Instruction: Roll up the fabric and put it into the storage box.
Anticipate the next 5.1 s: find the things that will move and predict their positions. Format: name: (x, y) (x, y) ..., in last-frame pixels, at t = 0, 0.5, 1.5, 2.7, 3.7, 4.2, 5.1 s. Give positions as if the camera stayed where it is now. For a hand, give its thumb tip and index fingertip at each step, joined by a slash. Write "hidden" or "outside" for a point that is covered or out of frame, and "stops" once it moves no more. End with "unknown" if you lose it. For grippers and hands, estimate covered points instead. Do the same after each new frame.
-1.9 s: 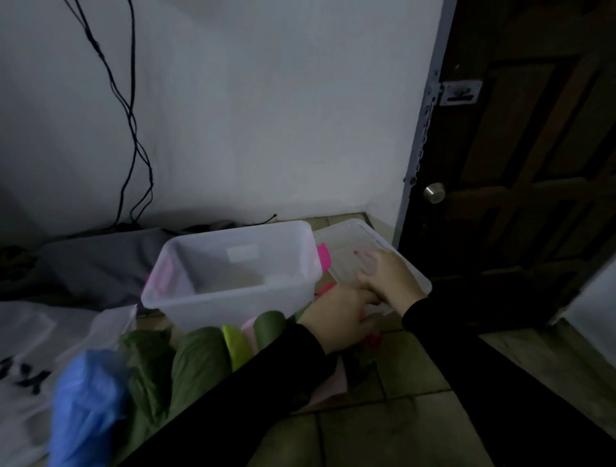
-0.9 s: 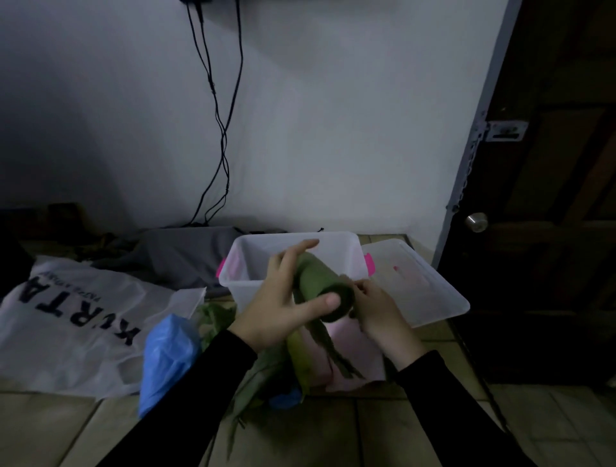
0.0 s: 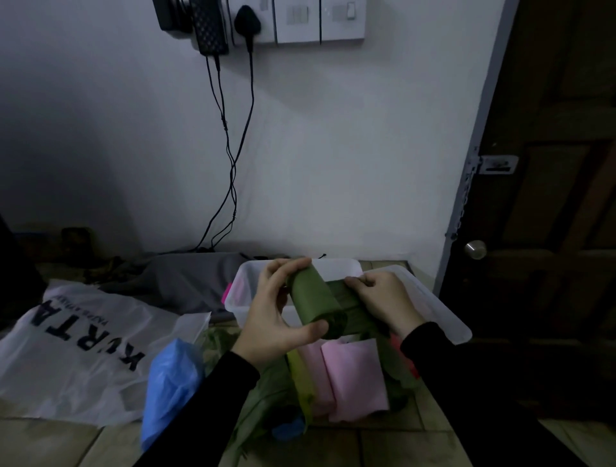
smaller dark green fabric roll: (316, 298) (309, 268) (338, 276) (315, 266) (341, 299) (341, 296) (335, 298)
thicker dark green fabric roll: (269, 400) (269, 400) (269, 400) (269, 400) hidden hidden (257, 384)
left hand: (330, 323)/(314, 264) (333, 291)/(304, 240) (362, 305)/(316, 244) (318, 264)/(306, 268) (341, 297)/(329, 299) (341, 299)/(332, 304) (279, 419)/(284, 340)
right hand: (343, 277)/(353, 297) (386, 263)/(316, 275) (341, 272)/(328, 267) (346, 276)/(353, 269) (360, 289)/(361, 272) (358, 289)/(361, 279) (270, 352)/(281, 361)

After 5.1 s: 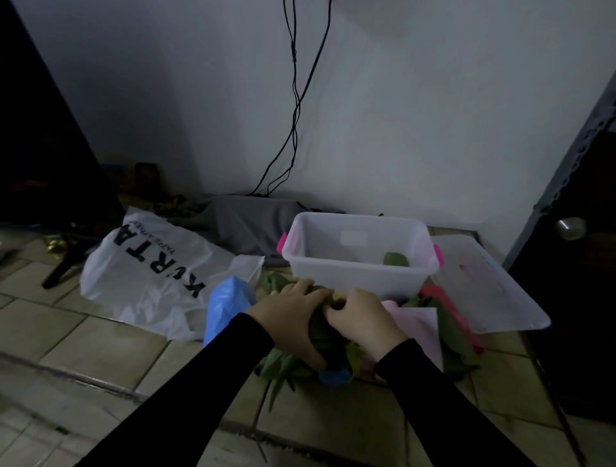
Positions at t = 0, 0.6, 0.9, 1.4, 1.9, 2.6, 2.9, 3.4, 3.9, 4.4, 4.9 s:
thicker dark green fabric roll: (322, 332) (303, 246) (296, 229) (280, 200) (254, 195) (256, 202) (245, 178) (247, 164) (263, 189) (256, 203) (259, 196)
left hand: (329, 367)/(338, 293) (327, 302)/(346, 217) (319, 291)/(339, 208) (302, 237)/(326, 166) (293, 253)/(321, 175) (273, 240)/(304, 172) (267, 224)/(282, 140) (294, 211)/(266, 132) (305, 229)/(275, 159) (302, 236)/(298, 192) (308, 241)/(300, 165)
right hand: (324, 303)/(333, 313) (325, 231)/(305, 238) (314, 232)/(329, 218) (349, 194)/(319, 200) (318, 178)/(288, 189) (322, 204)/(330, 226) (322, 199)/(341, 229) (343, 202)/(345, 218) (341, 198)/(318, 197) (318, 186)/(310, 194) (311, 204)/(292, 205)

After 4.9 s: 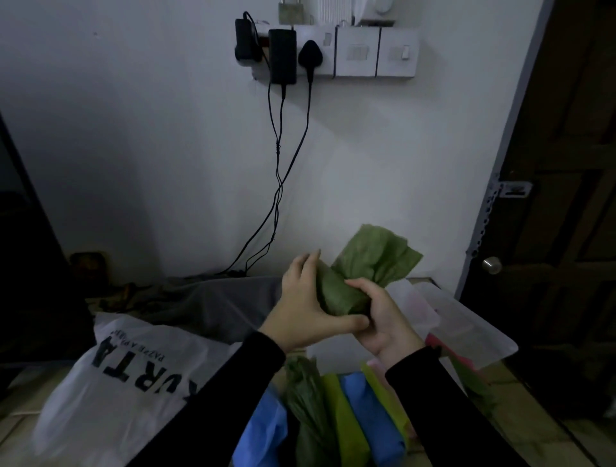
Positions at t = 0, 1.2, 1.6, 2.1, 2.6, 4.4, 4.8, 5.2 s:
thicker dark green fabric roll: (342, 292) (363, 279) (368, 292) (393, 313) (388, 284) (379, 318) (379, 316) (371, 316)
left hand: (368, 323)/(324, 249) (374, 315)/(347, 237) (393, 331)/(352, 290) (381, 323)/(390, 282) (388, 296)/(374, 292) (376, 320)/(362, 320) (382, 322)/(365, 323) (377, 312)/(377, 306)
right hand: (342, 283)/(325, 287) (362, 269)/(342, 274) (352, 288)/(353, 299) (378, 301)/(366, 293) (400, 250)/(396, 270) (418, 288)/(410, 291) (420, 291)/(416, 301) (403, 290)/(396, 290)

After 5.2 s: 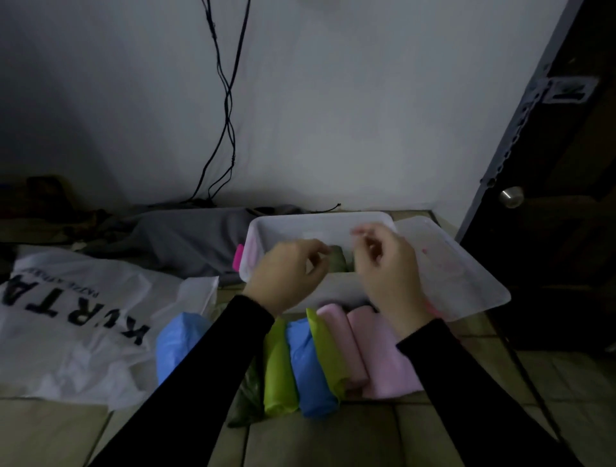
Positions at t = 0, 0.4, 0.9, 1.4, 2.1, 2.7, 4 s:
lime green fabric roll: (278, 369) (275, 372) (264, 327) (289, 245) (283, 215) (292, 184) (331, 231)
left hand: (326, 258)/(330, 250) (281, 404)/(291, 317) (272, 379)/(277, 268) (310, 300)/(298, 182) (289, 264)/(301, 162) (334, 204)/(267, 153) (358, 279)/(312, 183)
right hand: (358, 234)/(350, 234) (287, 333)/(286, 330) (267, 279)/(261, 296) (301, 205)/(284, 218) (334, 210)/(346, 234) (328, 214)/(281, 281) (342, 221)/(323, 209)

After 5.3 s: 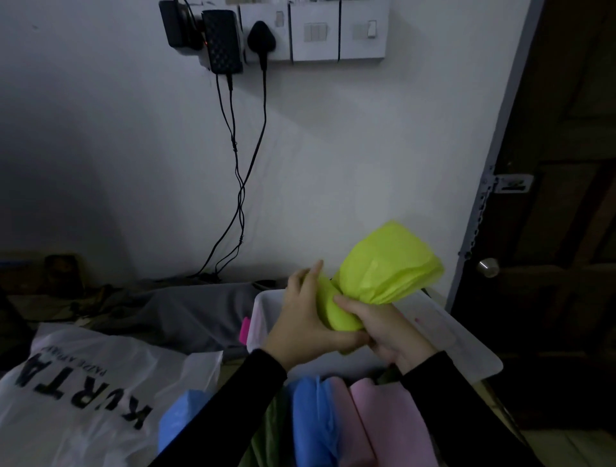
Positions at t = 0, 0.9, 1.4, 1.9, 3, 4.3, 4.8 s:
lime green fabric roll: (339, 304) (346, 290) (348, 307) (347, 296) (345, 332) hidden hidden
left hand: (364, 342)/(328, 262) (364, 331)/(323, 245) (361, 344)/(333, 268) (363, 341)/(341, 264) (334, 339)/(343, 294) unknown
right hand: (329, 296)/(324, 288) (349, 282)/(326, 276) (330, 311)/(322, 298) (338, 297)/(330, 292) (337, 325)/(324, 305) (378, 319)/(388, 289) (379, 316)/(390, 288)

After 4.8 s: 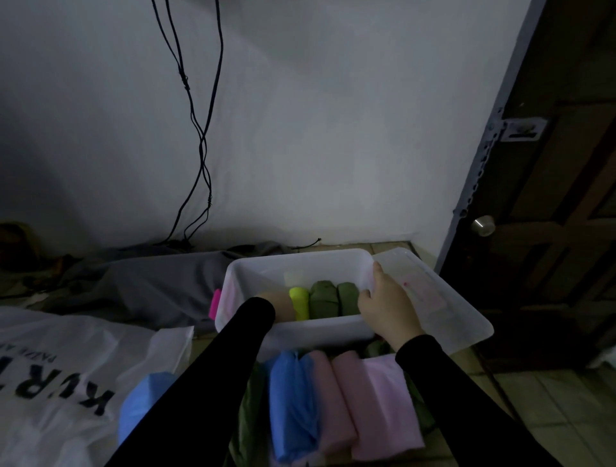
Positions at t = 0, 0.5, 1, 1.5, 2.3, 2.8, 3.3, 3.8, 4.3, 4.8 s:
small blue fabric roll: (293, 405) (293, 405) (289, 412) (292, 408) (236, 340) (225, 349) (224, 332) (225, 323) (238, 342) (251, 379)
right hand: (365, 285)/(378, 253) (363, 286)/(371, 270) (295, 383)/(304, 369) (317, 373)/(317, 379) (318, 305)/(304, 295) (262, 268)/(244, 274) (219, 325)/(228, 307) (220, 324)/(227, 313) (237, 324)/(240, 323) (230, 370)/(245, 373)

